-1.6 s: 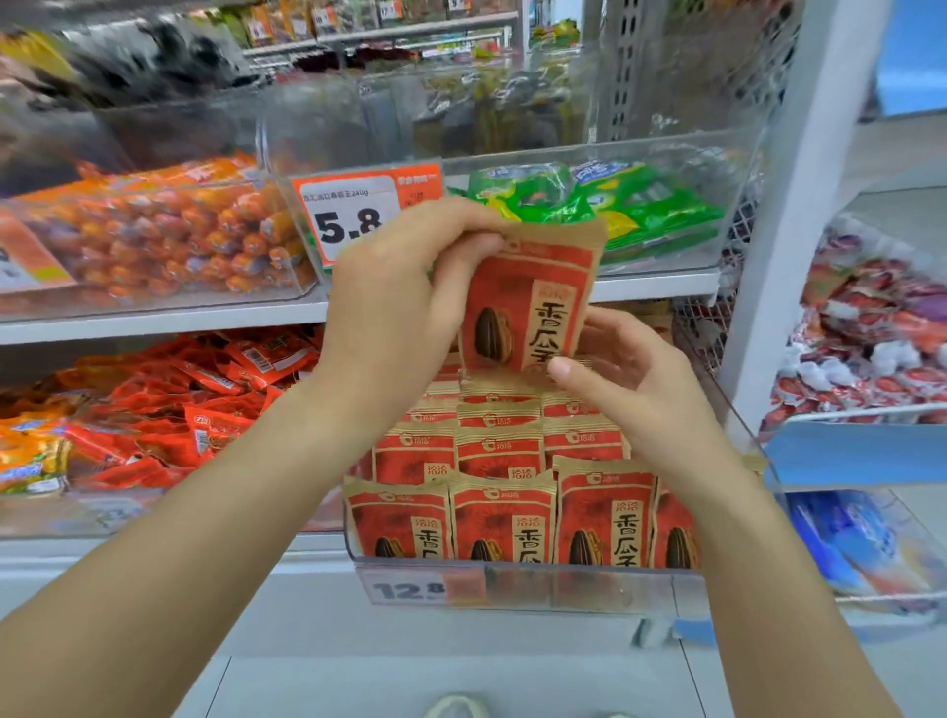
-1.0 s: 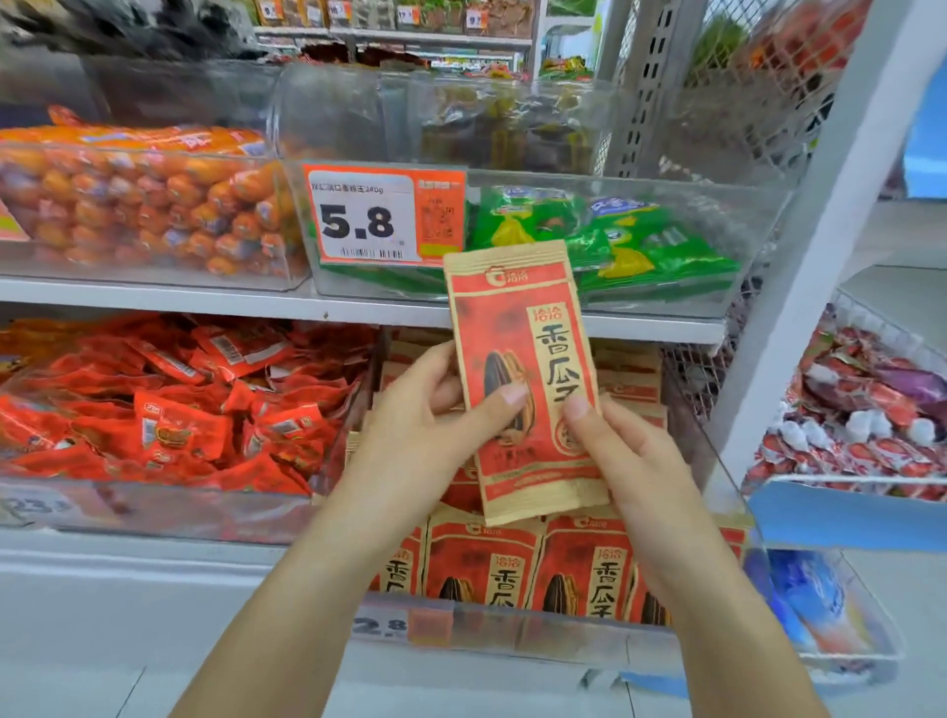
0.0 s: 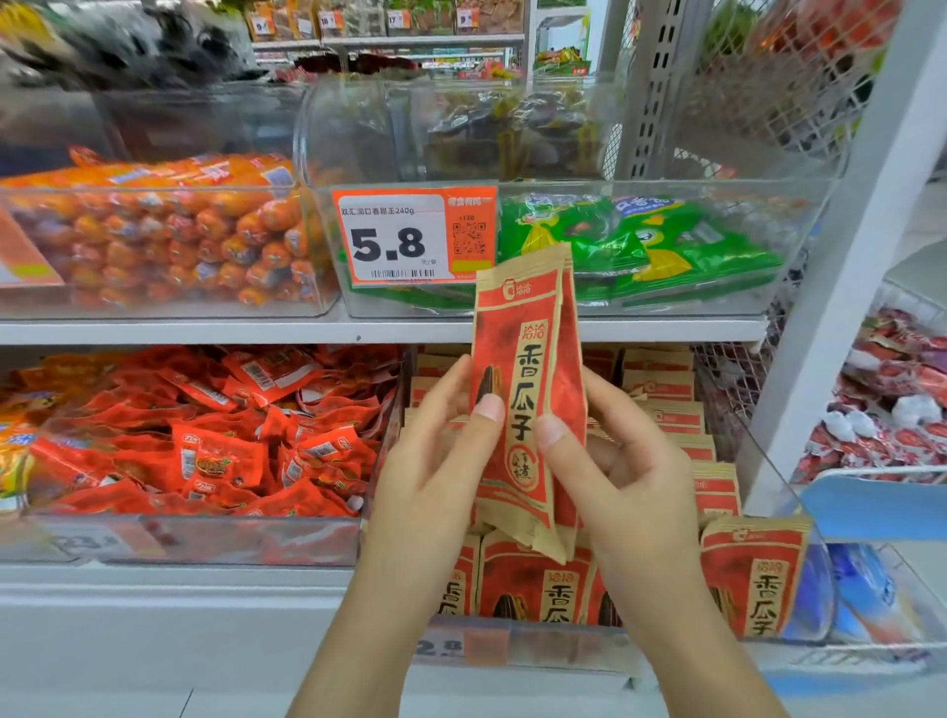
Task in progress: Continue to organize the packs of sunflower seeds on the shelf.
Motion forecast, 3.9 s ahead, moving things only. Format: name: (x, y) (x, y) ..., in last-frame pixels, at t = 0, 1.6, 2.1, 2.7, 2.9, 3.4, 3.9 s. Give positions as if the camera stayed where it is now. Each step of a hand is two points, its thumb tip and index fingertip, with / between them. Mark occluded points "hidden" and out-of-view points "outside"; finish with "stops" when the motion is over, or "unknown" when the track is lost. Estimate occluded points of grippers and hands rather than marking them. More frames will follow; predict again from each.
red and tan sunflower seed pack: (528, 400) (648, 461) (587, 364) (699, 336) (693, 342) (668, 344) (669, 371)
left hand: (526, 391)/(506, 345) (647, 563)/(633, 425) (608, 479)/(537, 428) (578, 443)/(596, 436) (568, 421)/(591, 441) (605, 457)/(599, 460) (610, 454)/(619, 422)
right hand: (527, 416)/(538, 357) (704, 360)/(657, 366) (563, 460)/(575, 343) (634, 388)/(666, 323) (639, 394)/(664, 330) (609, 409)/(664, 323) (649, 397)/(658, 332)

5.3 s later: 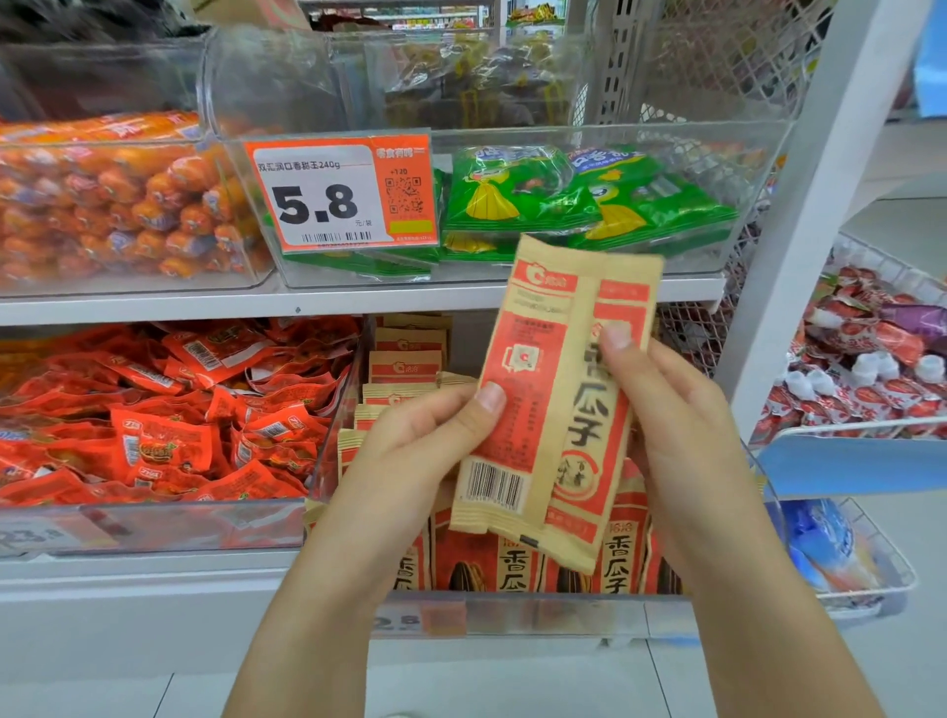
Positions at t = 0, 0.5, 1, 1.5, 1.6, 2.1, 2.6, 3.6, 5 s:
red and tan sunflower seed pack: (559, 400) (531, 471) (514, 476) (584, 428) (620, 408) (589, 374) (632, 315) (622, 331) (628, 317)
left hand: (502, 395)/(544, 415) (548, 387)/(505, 373) (499, 359)/(504, 380) (501, 384)/(500, 351) (523, 412)/(543, 383) (487, 378)/(471, 336) (549, 413)/(529, 384) (507, 394)/(520, 408) (529, 409)/(544, 412)
right hand: (606, 347)/(559, 354) (587, 345)/(523, 391) (570, 348)/(527, 421) (689, 313)/(624, 383) (737, 291)/(666, 373) (585, 384)/(553, 379) (613, 341)/(599, 312) (610, 355)/(584, 331) (608, 360)/(611, 278)

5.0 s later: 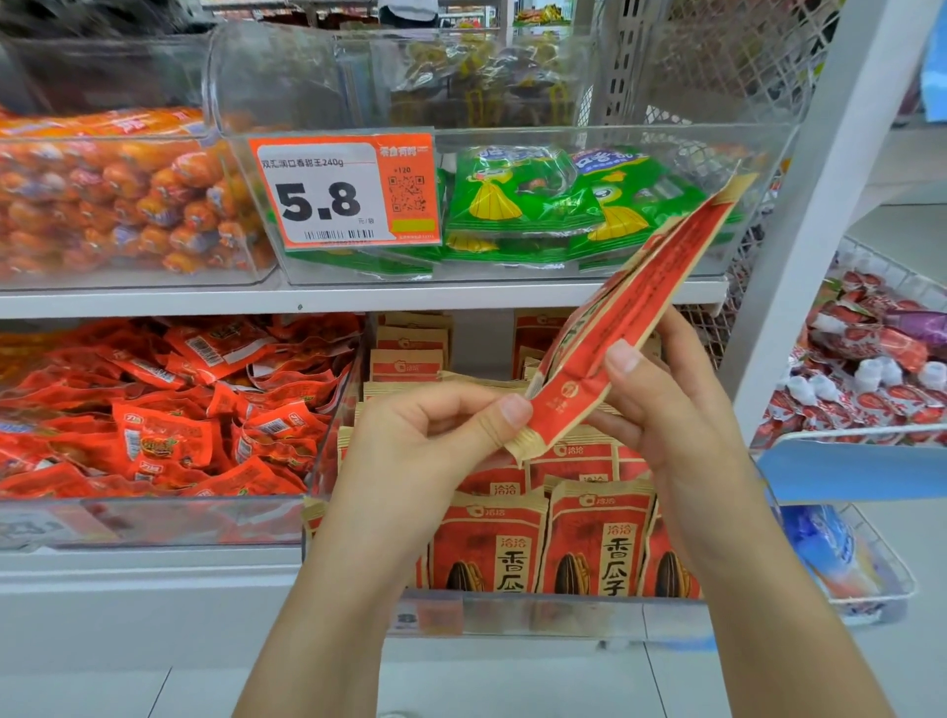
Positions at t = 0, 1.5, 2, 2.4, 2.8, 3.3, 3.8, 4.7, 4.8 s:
red and tan sunflower seed pack: (629, 318) (560, 437) (522, 433) (497, 431) (540, 372) (529, 413) (504, 381) (536, 332) (536, 327)
left hand: (528, 409)/(543, 412) (528, 360)/(541, 346) unknown

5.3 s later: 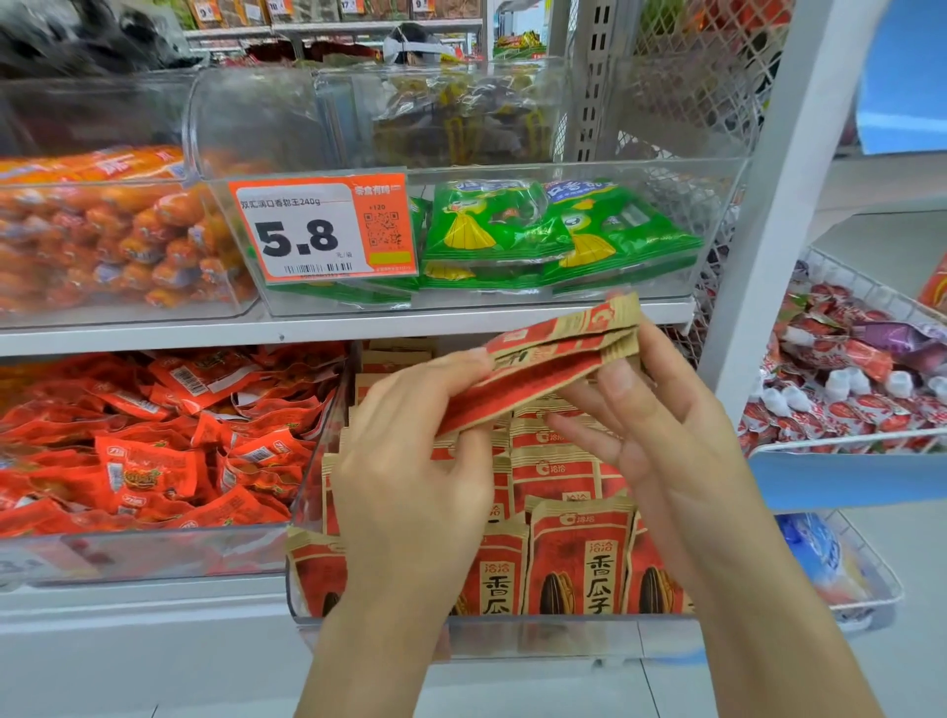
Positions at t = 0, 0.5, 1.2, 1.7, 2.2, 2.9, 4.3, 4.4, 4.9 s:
red and tan sunflower seed pack: (525, 370) (544, 378) (520, 386) (494, 379) (458, 371) (463, 361) (480, 370) (480, 366) (471, 368)
left hand: (472, 409)/(488, 353) (473, 430)/(510, 358) (450, 420)/(435, 346) (459, 419)/(459, 334) (426, 380)/(437, 355) (444, 357)/(429, 346) (462, 356)/(459, 361) (485, 364)/(479, 360) (477, 397)/(485, 417)
right hand: (596, 373)/(584, 297) (602, 382)/(582, 317) (556, 394)/(551, 360) (545, 402)/(508, 359) (502, 429)/(516, 359) (499, 440)/(509, 373) (503, 437)/(510, 375) (503, 437)/(512, 376) (507, 438)/(515, 381)

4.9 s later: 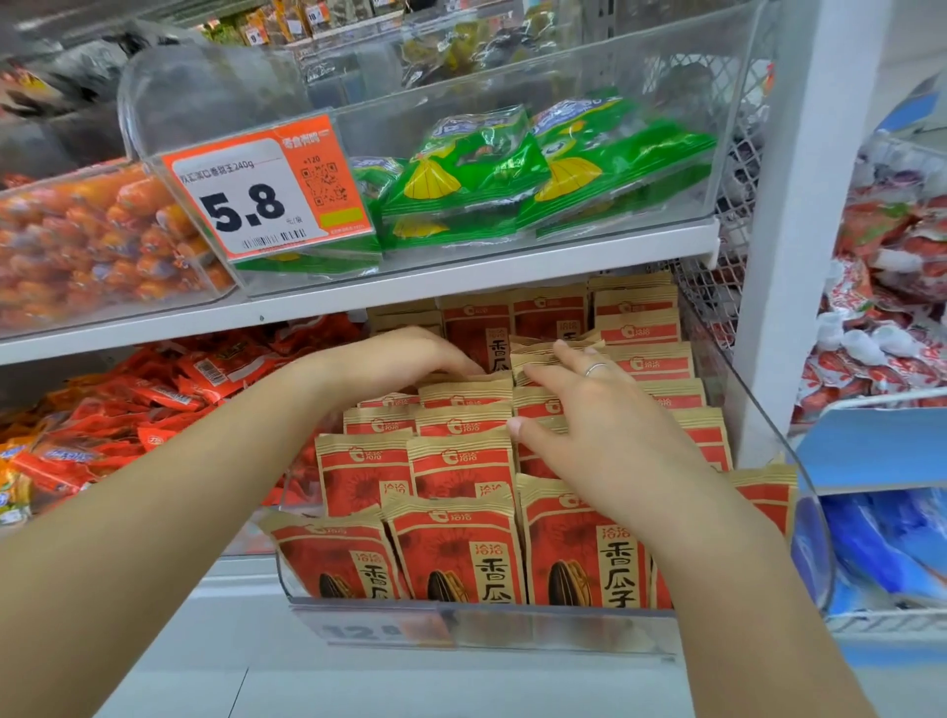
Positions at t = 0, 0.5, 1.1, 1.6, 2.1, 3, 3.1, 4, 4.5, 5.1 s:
red and tan sunflower seed pack: (468, 391) (468, 391) (468, 383) (546, 285) (527, 392) (492, 356) (504, 357) (571, 344) (611, 349) (576, 445)
left hand: (477, 367)/(491, 389) (451, 379)/(484, 381) (435, 364)/(464, 351) (507, 156)/(558, 123) (503, 372)/(506, 290) (447, 373)/(438, 309) (446, 374)/(450, 314) (637, 554)/(469, 272) (596, 490)/(532, 288) (531, 437)/(579, 349)
right hand: (499, 408)/(515, 346) (514, 406)/(524, 348) (499, 379)/(527, 340) (521, 312)/(530, 285) (548, 343)/(530, 351) (562, 342)/(520, 335) (577, 339)/(538, 332) (660, 325)/(638, 313) (693, 327)/(678, 320) (681, 386)/(638, 281)

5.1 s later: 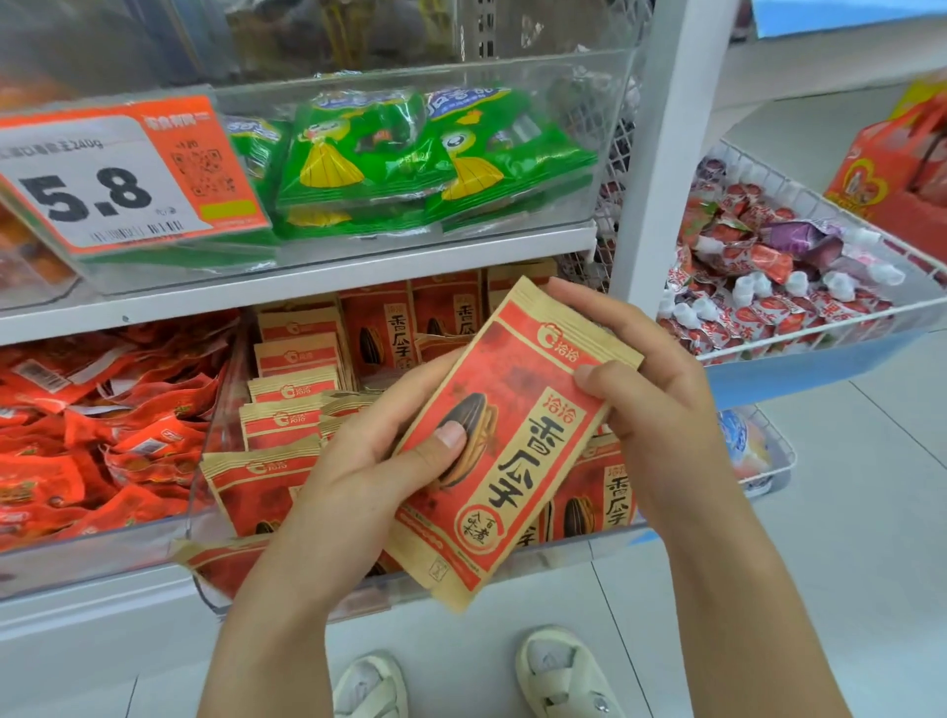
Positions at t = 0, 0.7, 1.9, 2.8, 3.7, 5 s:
red and tan sunflower seed pack: (503, 440) (493, 420) (357, 381) (558, 259) (556, 290) (572, 316)
left hand: (464, 435)/(500, 357) (479, 382)/(481, 319) (360, 273)/(346, 298) (471, 381)/(499, 395) (427, 374)/(481, 370) (467, 363)/(481, 393)
right hand: (576, 378)/(544, 294) (569, 357)/(570, 277) (393, 505)/(403, 448) (507, 376)/(526, 359) (572, 345)/(574, 289) (573, 330)/(554, 308)

